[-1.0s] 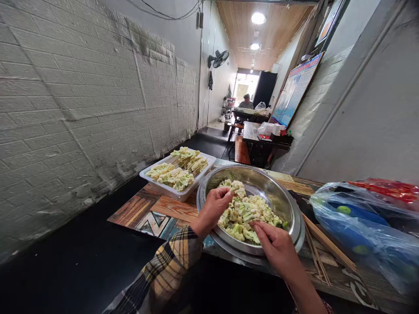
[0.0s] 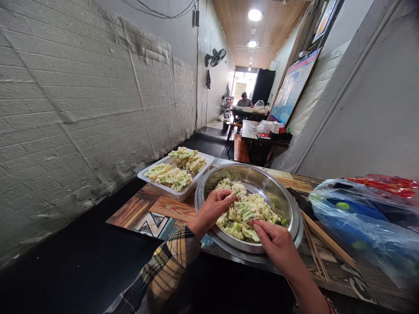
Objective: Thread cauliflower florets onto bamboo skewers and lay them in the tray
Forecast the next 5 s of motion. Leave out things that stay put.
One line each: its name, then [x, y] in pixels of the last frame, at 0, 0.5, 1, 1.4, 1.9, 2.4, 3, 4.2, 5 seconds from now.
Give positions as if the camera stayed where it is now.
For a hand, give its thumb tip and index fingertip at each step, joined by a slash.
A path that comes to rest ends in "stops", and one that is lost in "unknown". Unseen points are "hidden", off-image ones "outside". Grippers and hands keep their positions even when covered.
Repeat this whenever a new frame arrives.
bamboo skewer: [253, 223] [252, 224] [252, 224] [251, 224] [251, 225] [254, 221] [258, 220] [266, 219] [257, 220]
cauliflower floret: hidden hidden hidden hidden hidden hidden hidden [261, 189] [249, 191]
left hand: [238, 195]/[238, 206] [237, 193]/[236, 199] [235, 195]/[235, 199] [237, 196]/[235, 202] [239, 200]/[236, 205] [237, 191]/[241, 198] [251, 191]/[252, 194] [263, 191]/[258, 198] [248, 190]/[250, 192]
right hand: [254, 226]/[245, 225] [254, 226]/[245, 225] [254, 226]/[245, 226] [254, 227]/[245, 226] [254, 226]/[245, 229] [257, 223]/[249, 229] [259, 221]/[253, 228] [270, 220]/[259, 226] [261, 224]/[253, 220]

